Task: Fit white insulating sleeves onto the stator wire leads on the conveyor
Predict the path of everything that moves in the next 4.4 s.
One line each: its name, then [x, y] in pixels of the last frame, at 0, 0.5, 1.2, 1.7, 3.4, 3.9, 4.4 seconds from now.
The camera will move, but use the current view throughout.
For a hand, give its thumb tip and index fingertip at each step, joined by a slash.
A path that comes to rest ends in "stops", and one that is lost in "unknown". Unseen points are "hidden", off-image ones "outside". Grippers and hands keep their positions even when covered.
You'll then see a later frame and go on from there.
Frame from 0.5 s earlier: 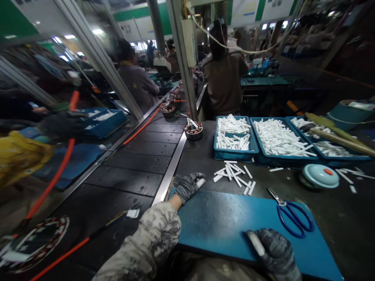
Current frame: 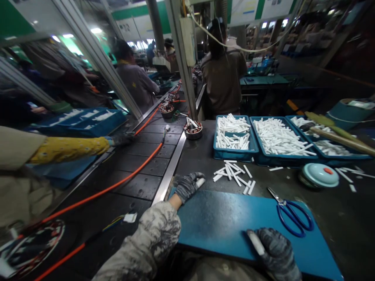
copper-wound stator with orange cable: [167, 110] [167, 110] [167, 110] [167, 110] [167, 110] [140, 146] hidden

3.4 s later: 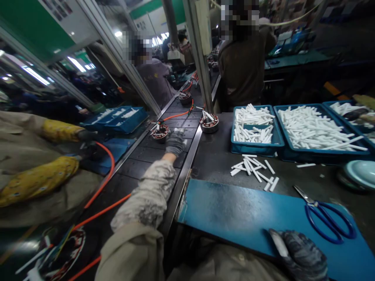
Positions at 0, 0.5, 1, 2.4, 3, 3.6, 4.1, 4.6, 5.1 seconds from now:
copper-wound stator with orange cable: [159, 133] [161, 140] hidden [224, 211] [222, 212] [225, 212] [227, 210] stops
right hand: [280, 236]/[274, 233] [281, 234]/[271, 230] [280, 233]/[273, 230] [238, 189]/[231, 192] [229, 208]/[231, 202] [229, 207]/[227, 207] [228, 207]/[224, 205] [230, 206]/[223, 199] [231, 205]/[229, 201]

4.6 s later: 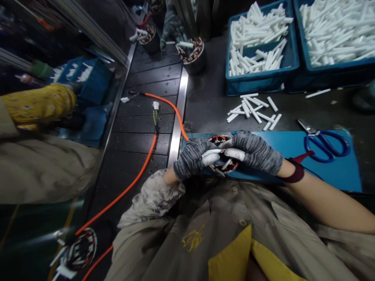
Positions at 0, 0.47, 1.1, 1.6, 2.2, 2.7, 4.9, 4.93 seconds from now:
left hand: [217, 156]/[220, 148] [218, 155]/[219, 148] [218, 149]/[212, 148] [232, 157]/[221, 154] [200, 154]/[210, 150] [217, 163]/[218, 151] unknown
right hand: [224, 151]/[217, 146] [226, 150]/[224, 147] [222, 156]/[221, 147] [240, 149]/[233, 147] [235, 161]/[237, 157] [269, 121]/[265, 112] [238, 140]/[249, 164] [239, 138]/[249, 163]

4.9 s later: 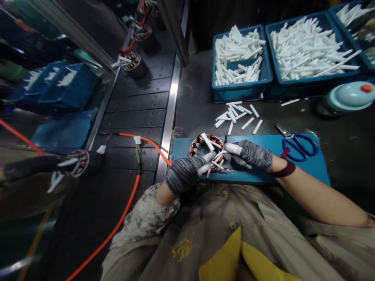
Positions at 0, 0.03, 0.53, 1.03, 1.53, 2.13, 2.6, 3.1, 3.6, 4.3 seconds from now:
copper-wound stator with orange cable: [207, 154] [207, 154] [207, 152] [208, 146] [208, 147] [207, 148] [201, 149] hidden hidden [118, 129]
white insulating sleeve: [226, 151] [225, 152] [234, 151] [235, 142] [234, 143] [234, 143] [222, 135] hidden hidden [124, 106]
white insulating sleeve: hidden hidden [247, 121] [245, 153] [226, 164] [227, 160] [220, 152] hidden hidden hidden
right hand: [224, 144]/[236, 166] [226, 142]/[236, 165] [247, 122]/[246, 117] [243, 155]/[240, 150] [230, 165]/[225, 167] [249, 151]/[239, 149] [253, 157]/[247, 152] stops

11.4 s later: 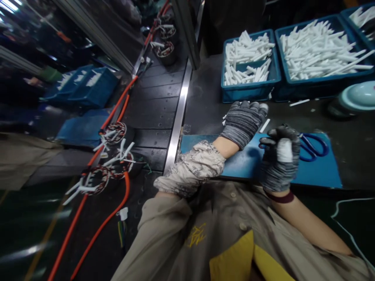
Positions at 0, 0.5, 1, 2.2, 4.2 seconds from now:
left hand: [255, 114]/[263, 109] [276, 157]/[289, 143] [259, 143]/[268, 115] [242, 131]/[252, 112] [275, 167]/[275, 161]

